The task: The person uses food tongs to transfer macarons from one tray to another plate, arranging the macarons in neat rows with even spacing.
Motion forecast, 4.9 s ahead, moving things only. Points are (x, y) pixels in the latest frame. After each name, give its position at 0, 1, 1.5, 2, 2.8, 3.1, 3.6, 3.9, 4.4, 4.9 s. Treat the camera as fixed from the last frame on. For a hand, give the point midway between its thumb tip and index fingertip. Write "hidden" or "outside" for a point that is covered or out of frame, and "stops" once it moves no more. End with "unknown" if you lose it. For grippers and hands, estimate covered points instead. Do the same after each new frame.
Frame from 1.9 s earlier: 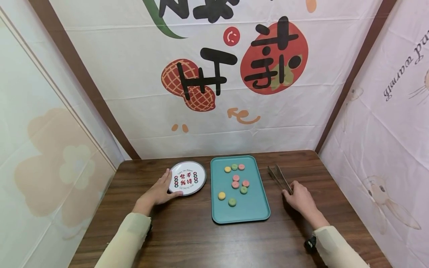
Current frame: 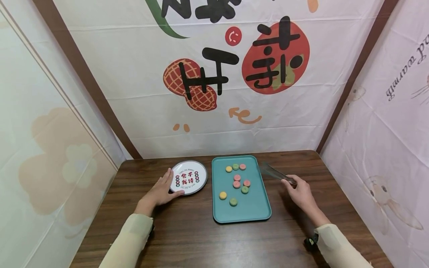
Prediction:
metal food tongs: (278, 175) (257, 173) (252, 172) (245, 172) (242, 171) (242, 171) (241, 172) (240, 172) (237, 171) (234, 170)
yellow macaron: (229, 169) (229, 169) (229, 169) (229, 169) (229, 169) (229, 169) (228, 169) (226, 169) (223, 168) (218, 168)
right hand: (275, 179) (257, 178) (251, 175) (244, 174) (240, 174) (240, 174) (239, 175) (238, 174) (235, 174) (232, 173)

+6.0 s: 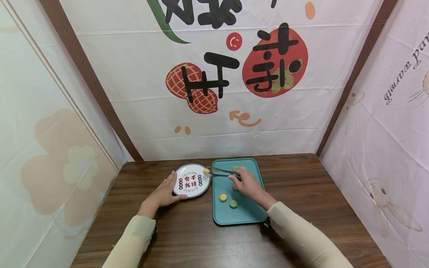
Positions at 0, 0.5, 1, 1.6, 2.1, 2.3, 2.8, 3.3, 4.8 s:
metal food tongs: (222, 172) (217, 172) (213, 172) (207, 172) (204, 173) (203, 173) (200, 173) (199, 173) (201, 170)
yellow macaron: (206, 170) (202, 170) (197, 170) (192, 171) (190, 172) (189, 172) (187, 173) stops
right hand: (220, 175) (216, 174) (211, 175) (206, 176) (203, 177) (202, 176) (199, 176) stops

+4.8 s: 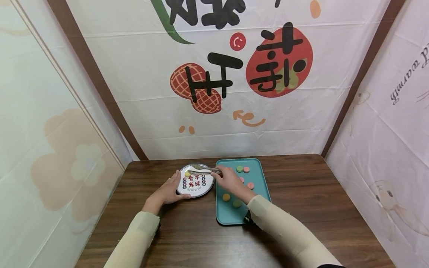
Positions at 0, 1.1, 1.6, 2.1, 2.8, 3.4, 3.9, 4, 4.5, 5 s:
metal food tongs: (204, 170) (217, 168) (225, 168) (232, 168) (244, 169) (251, 169) stops
right hand: (203, 173) (216, 170) (224, 170) (232, 171) (242, 172) (249, 172) stops

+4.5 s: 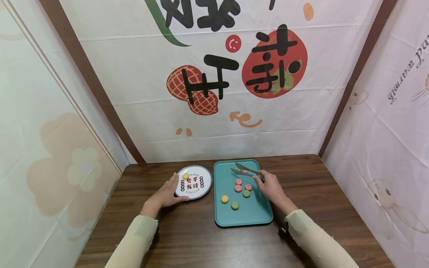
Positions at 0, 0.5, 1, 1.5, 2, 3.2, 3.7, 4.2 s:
metal food tongs: (247, 171) (247, 173) (248, 175) (249, 175) (248, 175) (235, 172) (227, 172) (222, 172)
green macaron: (237, 170) (237, 170) (235, 172) (236, 172) (235, 171) (221, 170) (213, 171) (207, 171)
right hand: (246, 175) (245, 176) (246, 178) (247, 178) (246, 177) (234, 176) (226, 175) (220, 174)

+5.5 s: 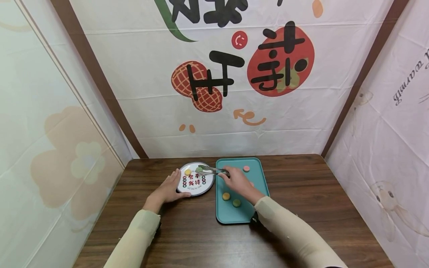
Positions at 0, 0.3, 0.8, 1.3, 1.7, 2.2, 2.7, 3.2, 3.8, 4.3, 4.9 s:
metal food tongs: (213, 170) (210, 170) (209, 170) (208, 170) (208, 171) (207, 171) (209, 170) (214, 169) (222, 167) (229, 168) (239, 168)
right hand: (211, 174) (208, 174) (207, 174) (206, 174) (206, 174) (205, 175) (207, 174) (213, 170) (221, 169) (228, 171) (237, 172)

